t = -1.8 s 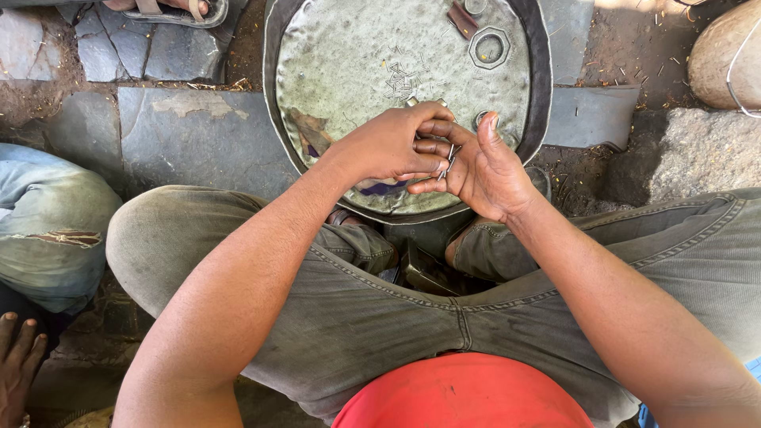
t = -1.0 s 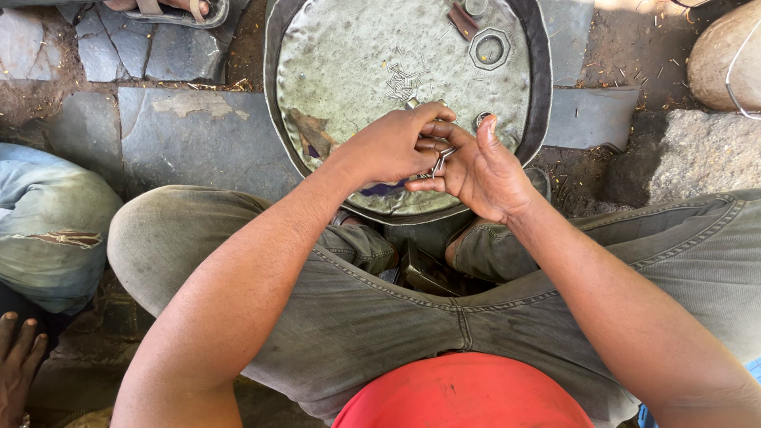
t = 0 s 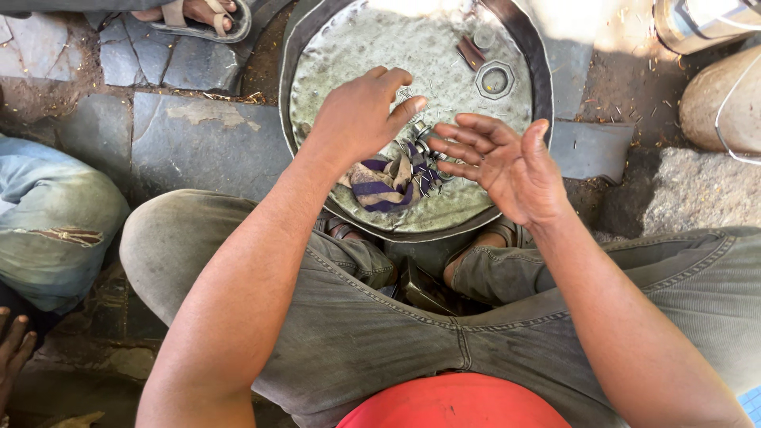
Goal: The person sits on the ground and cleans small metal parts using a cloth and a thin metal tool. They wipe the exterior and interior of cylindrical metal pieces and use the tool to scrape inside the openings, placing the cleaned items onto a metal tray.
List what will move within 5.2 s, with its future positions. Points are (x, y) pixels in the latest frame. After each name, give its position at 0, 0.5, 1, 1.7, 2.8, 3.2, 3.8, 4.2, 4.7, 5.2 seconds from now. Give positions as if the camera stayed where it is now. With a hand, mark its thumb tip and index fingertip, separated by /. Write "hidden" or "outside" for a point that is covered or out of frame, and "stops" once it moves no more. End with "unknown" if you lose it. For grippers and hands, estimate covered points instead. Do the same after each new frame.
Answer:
cylindrical metal bearing cup: hidden (444, 168) (444, 168) hidden (477, 91) (474, 109) (449, 114) (409, 75) (328, 14) outside
left hand: (420, 102)/(405, 81) (348, 56)/(333, 37) (392, 62)/(381, 34) (411, 66)/(403, 35) (401, 55)/(390, 27) (398, 51)/(389, 26) (401, 61)/(391, 42) (396, 15)/(410, 59) outside/(361, 7) outside
right hand: (544, 122)/(458, 117) (532, 103)/(487, 110) (493, 133)/(486, 131) (450, 175)/(464, 163) (472, 104)/(491, 81) (480, 129)/(483, 96) (457, 133)/(458, 94) (411, 110)/(428, 60) (415, 83)/(418, 80) (361, 145)/(366, 136)

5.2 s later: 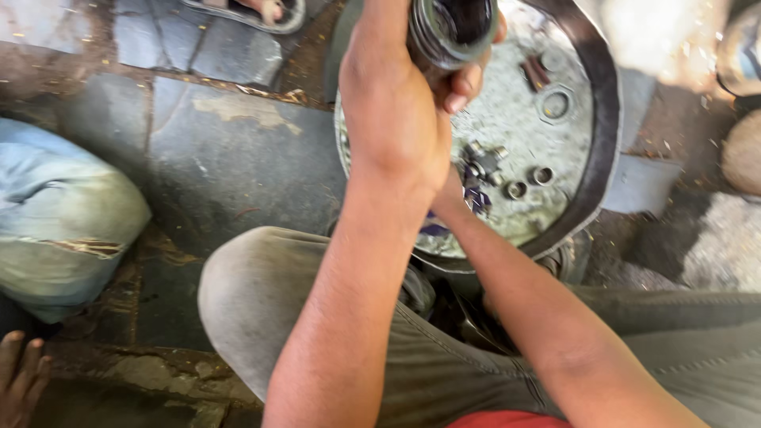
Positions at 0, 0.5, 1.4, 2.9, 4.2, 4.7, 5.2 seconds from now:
purple striped cloth: (438, 220) (445, 234) (590, 250) (521, 250) (523, 243) (544, 249) (551, 258)
cylindrical metal bearing cup: (453, 26) (498, 41) (556, 203) (539, 211) (547, 227) (561, 210) (564, 225)
left hand: outside/(456, 11) outside/(517, 12) (578, 159)/(570, 191) (551, 183)/(556, 193) (577, 219)/(566, 209) (591, 205)/(573, 185) (602, 212)/(584, 206)
right hand: (412, 175)/(417, 165) (407, 188)/(409, 171) (620, 227)/(613, 210) (530, 262)/(517, 235) (546, 250)/(532, 216) (577, 214)/(557, 216) (578, 245)/(551, 219)

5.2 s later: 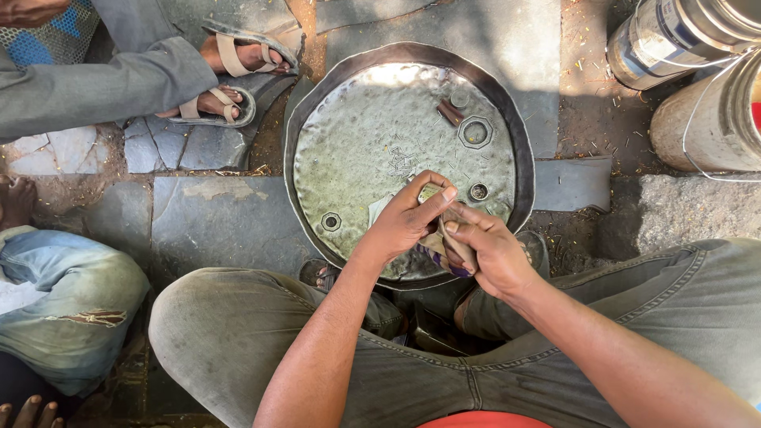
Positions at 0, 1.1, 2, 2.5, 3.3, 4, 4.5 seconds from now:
purple striped cloth: (449, 244) (456, 234) (472, 210) (465, 205) (453, 194) (446, 193) (468, 208)
cylindrical metal bearing cup: (433, 212) (436, 206) (412, 192) (431, 214) (408, 201) (411, 207) (417, 201)
left hand: (451, 194)/(451, 194) (442, 186)/(447, 187) (406, 162)/(428, 189) (458, 206)/(464, 203) (430, 181)/(428, 189) (420, 172)/(418, 186) (412, 175)/(426, 174)
right hand: (452, 225)/(433, 210) (450, 219)/(436, 201) (485, 192)/(464, 176) (476, 188)/(454, 172) (484, 174)/(479, 173) (482, 215)/(480, 205) (486, 189)/(481, 183)

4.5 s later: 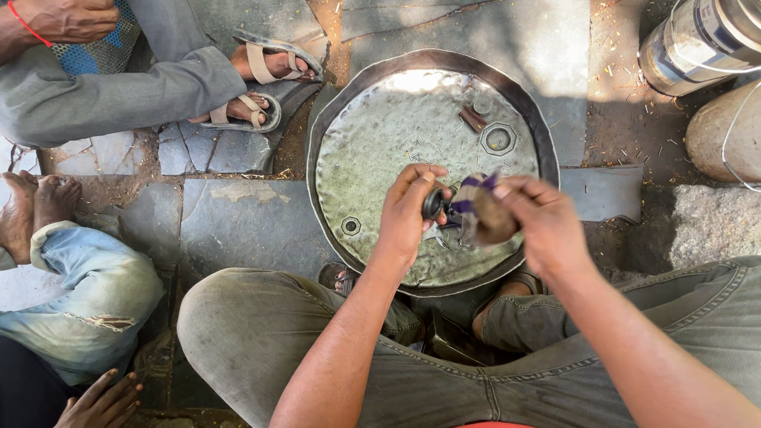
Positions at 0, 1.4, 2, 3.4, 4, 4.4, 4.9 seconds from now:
purple striped cloth: (484, 210) (460, 248) (452, 251) (453, 255) (464, 246) (442, 257) (503, 201)
cylindrical metal bearing cup: (433, 203) (442, 219) (451, 222) (444, 208) (447, 210) (449, 219) (436, 205)
left hand: (428, 177)/(442, 176) (454, 196)/(460, 208) (461, 195)/(470, 205) (466, 194)/(466, 202) (468, 193)/(461, 187) (446, 184)/(458, 200) (425, 170)/(444, 195)
right hand: (503, 191)/(498, 186) (457, 237)/(449, 225) (469, 232)/(457, 226) (460, 246)/(445, 219) (469, 215)/(453, 208) (458, 241)/(444, 230) (522, 193)/(516, 184)

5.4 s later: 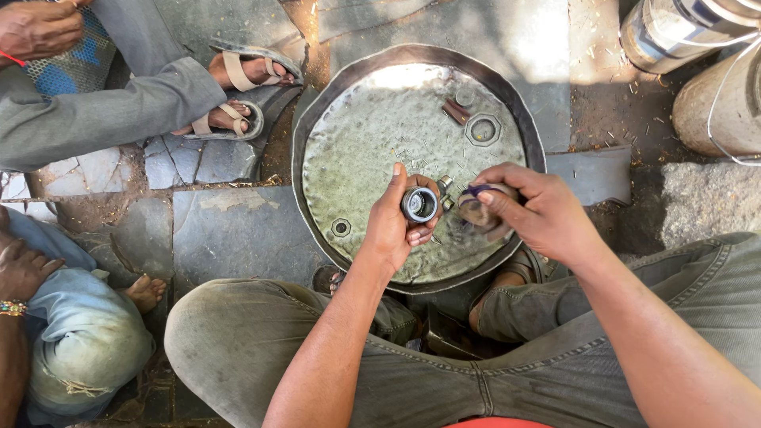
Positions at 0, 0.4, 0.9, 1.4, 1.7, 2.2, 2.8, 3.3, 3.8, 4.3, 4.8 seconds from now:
purple striped cloth: (485, 208) (458, 221) (462, 216) (456, 215) (447, 216) (458, 213) (459, 248) (454, 243) (465, 204) (457, 245) (461, 233)
cylindrical metal bearing cup: (419, 204) (435, 218) (439, 218) (441, 226) (435, 221) (441, 224) (446, 226) (442, 201) (438, 220) (451, 213) (426, 190)
left hand: (394, 163)/(433, 197) (419, 180)/(444, 202) (423, 187)/(444, 205) (432, 199)/(449, 223) (421, 193)/(439, 211) (430, 201)/(448, 215) (447, 206)/(446, 202) (457, 210)/(441, 167) (435, 189)/(428, 218) (452, 199)/(454, 191) (410, 174)/(430, 157)
right hand: (484, 199)/(475, 188) (450, 225)/(449, 208) (450, 227)/(454, 211) (449, 223)/(450, 209) (444, 228)/(439, 216) (449, 220)/(457, 212) (449, 217)/(444, 222) (454, 207)/(450, 208) (446, 218)/(456, 213) (455, 213)/(448, 225) (459, 186)/(448, 204)

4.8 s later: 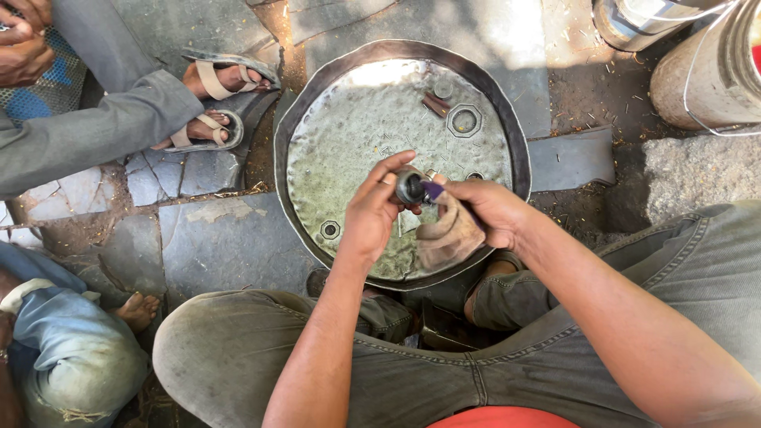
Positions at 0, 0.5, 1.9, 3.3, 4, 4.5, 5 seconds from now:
purple striped cloth: (448, 228) (458, 196) (425, 169) (449, 229) (441, 229) (436, 215) (429, 249)
cylindrical metal bearing cup: (409, 188) (395, 191) (370, 193) (425, 206) (429, 206) (417, 215) (419, 223)
left hand: (392, 173)/(411, 155) (375, 173)/(404, 163) (365, 163)/(377, 169) (425, 187)/(424, 175) (430, 191)/(421, 181) (419, 189)/(416, 181) (424, 194)/(425, 194)
right hand: (444, 182)/(434, 201) (462, 168)/(460, 155) (483, 175)/(481, 164) (435, 199)/(437, 179) (436, 210)/(442, 183) (432, 236)/(434, 228) (427, 222)/(430, 218)

